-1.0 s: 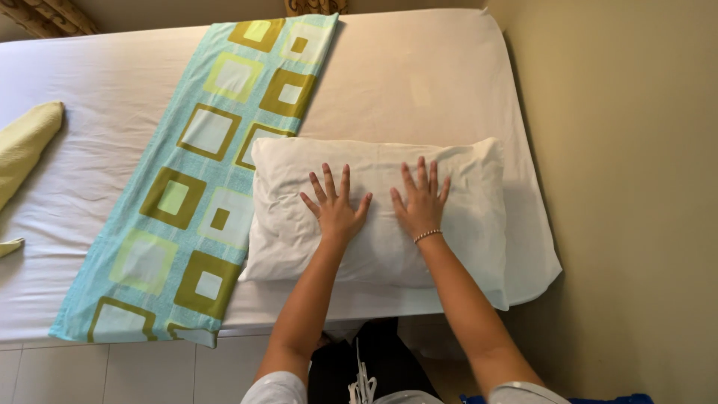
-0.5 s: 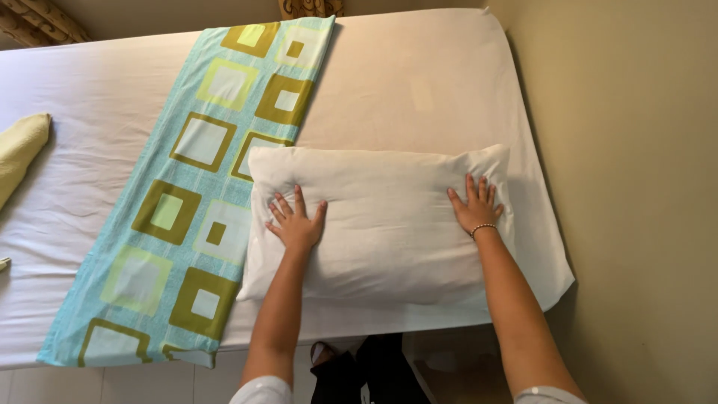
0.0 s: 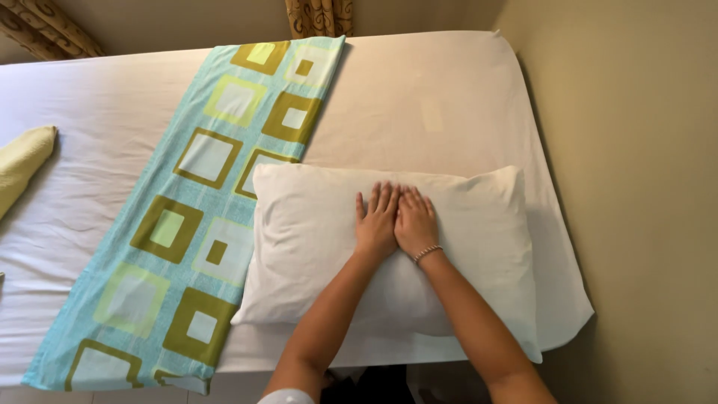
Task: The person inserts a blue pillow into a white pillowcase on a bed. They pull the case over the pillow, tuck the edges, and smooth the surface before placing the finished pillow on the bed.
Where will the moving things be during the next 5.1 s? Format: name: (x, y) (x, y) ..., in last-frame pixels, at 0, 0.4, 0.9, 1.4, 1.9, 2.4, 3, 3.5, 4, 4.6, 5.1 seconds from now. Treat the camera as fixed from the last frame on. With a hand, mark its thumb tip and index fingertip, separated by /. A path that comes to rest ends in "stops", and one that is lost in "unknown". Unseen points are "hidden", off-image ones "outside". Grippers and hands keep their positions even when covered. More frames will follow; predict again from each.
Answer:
white pillow: (389, 249) (380, 237) (377, 234) (376, 237) (396, 228) (522, 163) (522, 148) (531, 147) (517, 145) (494, 157) (516, 160)
left hand: (399, 216)/(396, 184) (347, 196)/(333, 173) (313, 189)/(285, 176) (279, 213)/(251, 208) (294, 180)/(283, 180) (464, 97)/(456, 60) (500, 200)/(453, 177) (470, 261)/(488, 228) (435, 249)/(438, 239) (387, 226)/(393, 224) (366, 241)/(369, 238)
right hand: (399, 211)/(398, 193) (424, 200)/(434, 181) (473, 188)/(488, 183) (484, 207)/(498, 214) (521, 232)/(516, 236) (581, 273)/(573, 274) (543, 224)/(564, 243) (483, 234)/(516, 225) (493, 284)/(502, 273) (467, 244)/(470, 250) (482, 225)/(475, 235)

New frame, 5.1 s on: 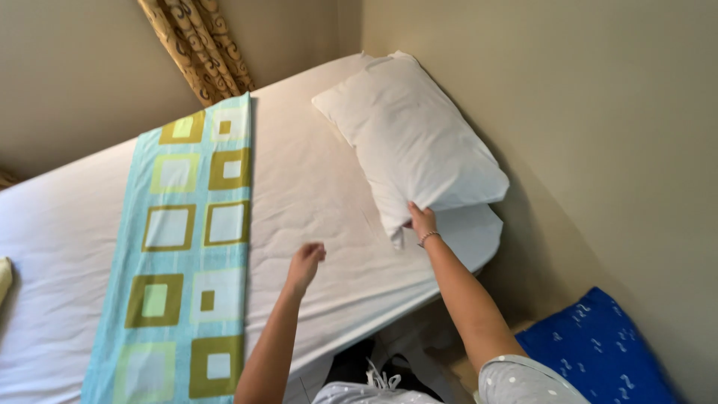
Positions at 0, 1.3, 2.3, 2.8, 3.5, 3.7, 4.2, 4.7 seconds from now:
white pillow: (413, 144) (392, 293) (374, 260) (367, 234) (368, 238) (368, 240) (378, 243) (378, 246)
left hand: (321, 249)/(323, 246) (316, 236)/(315, 243) (303, 209)/(293, 220) (314, 220)/(290, 228) (337, 311)/(316, 311) (329, 311)/(327, 318) (299, 340)/(292, 349) (352, 244)/(316, 239)
right hand: (409, 202)/(409, 213) (419, 209)/(424, 215) (421, 191)/(420, 208) (414, 199)/(427, 206) (440, 275)/(441, 279) (439, 274)/(443, 287) (463, 275)/(474, 275) (411, 223)/(414, 222)

